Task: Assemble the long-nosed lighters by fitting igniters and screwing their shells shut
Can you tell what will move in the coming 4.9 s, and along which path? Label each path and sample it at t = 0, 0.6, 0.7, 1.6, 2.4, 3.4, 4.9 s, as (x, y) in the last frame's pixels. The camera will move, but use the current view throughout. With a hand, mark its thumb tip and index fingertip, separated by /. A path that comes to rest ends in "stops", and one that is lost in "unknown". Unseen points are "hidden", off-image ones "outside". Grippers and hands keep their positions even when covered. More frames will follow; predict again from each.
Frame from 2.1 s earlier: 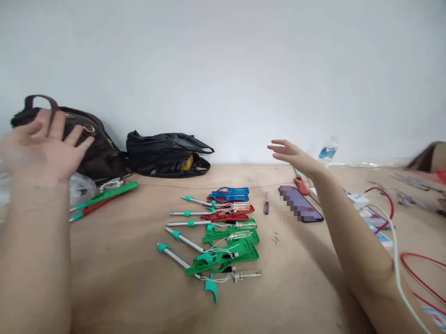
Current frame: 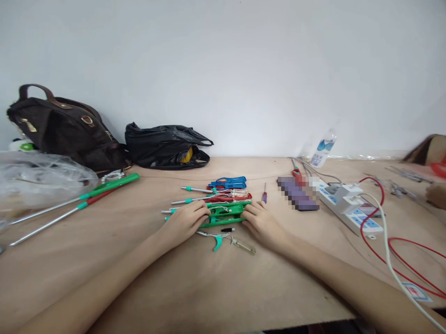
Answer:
green lighter shell half: (224, 220) (210, 268) (214, 267) (227, 247) stops
igniter assembly with metal tube: (208, 235) (208, 235) (208, 235) (207, 224) (206, 218) (204, 223) (203, 240)
igniter assembly with metal tube: (167, 219) (210, 218) (210, 218) hidden hidden hidden (198, 208)
left hand: (207, 215)/(210, 220) (206, 213)/(210, 217) (207, 213)/(211, 217) (204, 223)/(204, 226) (195, 218)/(194, 224) (197, 222)/(198, 224) (194, 238)/(191, 244)
right hand: (243, 222)/(242, 224) (237, 270)/(243, 271) (238, 263)/(241, 265) (248, 224)/(248, 229) (252, 223)/(250, 225) (242, 230)/(246, 234) (243, 243)/(241, 247)

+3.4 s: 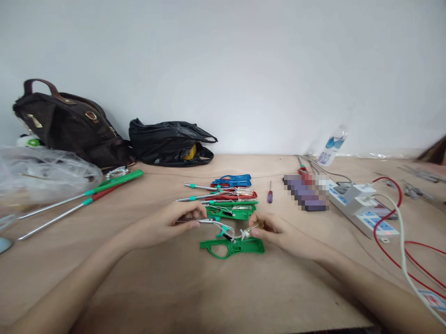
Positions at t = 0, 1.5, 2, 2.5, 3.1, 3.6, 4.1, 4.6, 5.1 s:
igniter assembly with metal tube: (209, 222) (207, 238) (207, 241) (207, 243) (207, 242) (207, 243) (210, 242) (211, 241) (210, 238)
left hand: (202, 221)/(202, 223) (198, 236)/(196, 243) (199, 239)/(196, 246) (197, 239)/(193, 245) (196, 240)/(195, 249) (191, 243)/(193, 251) (191, 241)/(208, 246) (193, 241)/(209, 246) (197, 238)/(202, 243)
right hand: (248, 230)/(252, 234) (249, 242)/(246, 246) (249, 240)/(248, 246) (250, 241)/(248, 247) (250, 241)/(250, 248) (251, 241)/(250, 248) (252, 242)/(246, 242) (234, 262)/(237, 262) (243, 246)/(241, 252)

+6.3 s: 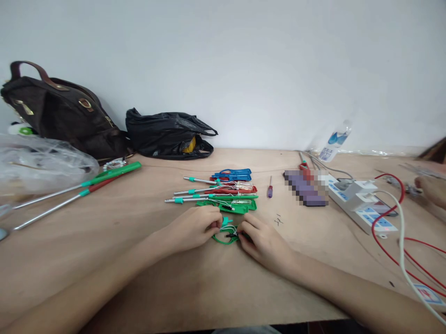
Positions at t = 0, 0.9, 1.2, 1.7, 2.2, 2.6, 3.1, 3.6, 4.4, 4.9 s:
left hand: (215, 225)/(214, 232) (218, 228)/(226, 235) (218, 228)/(228, 236) (218, 230)/(229, 234) (218, 229)/(228, 234) (219, 229)/(222, 232) (219, 230)/(216, 234) (218, 231)/(216, 236) (219, 231)/(220, 238) (214, 228)/(217, 235)

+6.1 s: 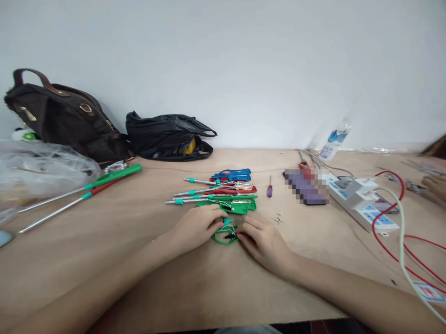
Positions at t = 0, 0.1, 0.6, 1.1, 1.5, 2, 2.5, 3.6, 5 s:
igniter assembly with metal tube: (220, 231) (220, 231) (225, 231) (227, 231) (227, 230) (227, 231) (218, 231) (218, 231) (230, 230)
teal plastic trigger: (227, 222) (227, 222) (227, 222) (227, 222) (227, 222) (227, 222) (224, 223) (227, 222) (223, 232)
left hand: (220, 222)/(228, 221) (220, 224)/(228, 222) (220, 226)/(224, 229) (223, 226)/(229, 233) (222, 226)/(229, 231) (220, 228)/(227, 228) (222, 221)/(225, 226) (223, 220)/(230, 221) (215, 234)/(224, 239)
right hand: (239, 233)/(238, 238) (240, 232)/(238, 237) (242, 231)/(238, 236) (243, 231)/(239, 236) (242, 230)/(238, 235) (243, 235)/(232, 231) (238, 234)/(231, 233) (242, 230)/(239, 235) (244, 228)/(243, 234)

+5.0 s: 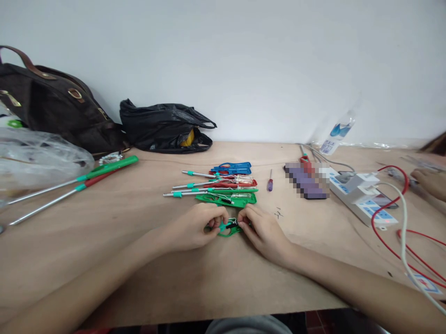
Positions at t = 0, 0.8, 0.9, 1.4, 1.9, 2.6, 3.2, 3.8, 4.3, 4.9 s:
igniter assembly with metal tube: (229, 224) (227, 222) (227, 223) (216, 222) (230, 222) stops
left hand: (214, 227)/(223, 232) (218, 223)/(224, 232) (219, 222)/(222, 234) (222, 214)/(220, 221) (224, 222)/(225, 229) (221, 221)/(219, 225) (226, 222)/(224, 225) (231, 225)/(227, 226) (228, 221)/(229, 224) (225, 221)/(228, 226)

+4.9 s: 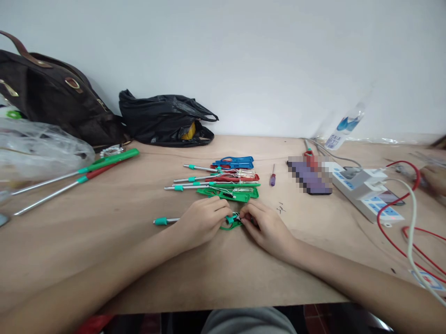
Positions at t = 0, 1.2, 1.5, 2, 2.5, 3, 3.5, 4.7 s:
igniter assembly with metal tube: (233, 216) (233, 216) (231, 214) (234, 217) (232, 217) (232, 217) (215, 215) (209, 217)
left hand: (226, 215)/(229, 220) (225, 215)/(229, 221) (227, 226)/(228, 224) (231, 223)/(222, 230) (228, 219)/(225, 226) (226, 224)/(226, 230) (219, 212)/(220, 218) (207, 193)/(208, 199)
right hand: (245, 218)/(242, 223) (244, 218)/(242, 223) (244, 219)/(246, 225) (243, 224)/(240, 229) (243, 221)/(242, 230) (244, 226)/(240, 230) (237, 225)/(235, 222) (250, 203)/(247, 203)

